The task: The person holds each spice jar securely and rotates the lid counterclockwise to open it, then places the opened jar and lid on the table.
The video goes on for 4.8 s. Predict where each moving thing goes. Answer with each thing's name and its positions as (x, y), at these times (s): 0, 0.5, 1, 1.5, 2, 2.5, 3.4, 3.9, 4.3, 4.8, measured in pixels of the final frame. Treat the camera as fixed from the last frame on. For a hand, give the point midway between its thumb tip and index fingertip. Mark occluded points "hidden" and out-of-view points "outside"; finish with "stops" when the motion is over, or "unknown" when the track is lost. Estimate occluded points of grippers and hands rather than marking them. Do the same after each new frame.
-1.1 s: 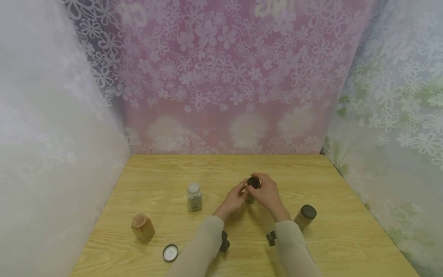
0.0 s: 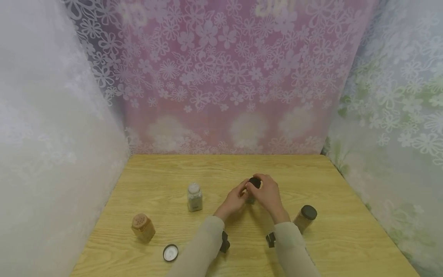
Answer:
black jar lid with white liner: (255, 182) (255, 183) (255, 183) (254, 183) (255, 183) (255, 183) (258, 184) (259, 186) (261, 187) (260, 190)
right hand: (255, 179) (254, 180) (255, 180) (255, 178) (256, 179) (255, 180) (257, 181) (258, 183) (261, 185) (260, 188)

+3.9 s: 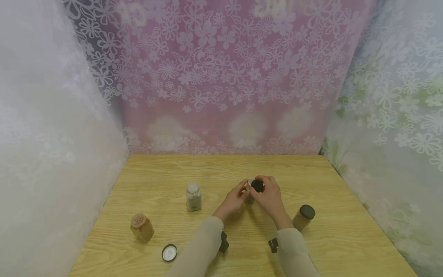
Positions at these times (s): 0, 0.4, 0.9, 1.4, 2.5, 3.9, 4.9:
black jar lid with white liner: (258, 185) (260, 187) (259, 190) (259, 194) (259, 205) (258, 217) (256, 224)
right hand: (257, 183) (260, 185) (259, 188) (260, 192) (259, 204) (258, 216) (257, 224)

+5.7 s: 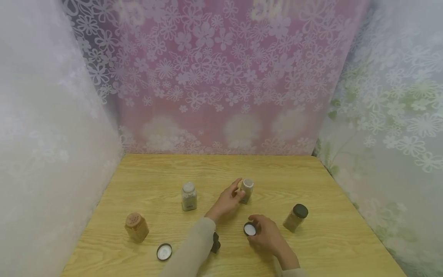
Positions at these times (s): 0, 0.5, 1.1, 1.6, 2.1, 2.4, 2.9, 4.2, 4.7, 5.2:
left hand: (246, 182) (270, 179) (295, 213) (299, 216) (300, 211) stops
right hand: (253, 229) (279, 203) (302, 206) stops

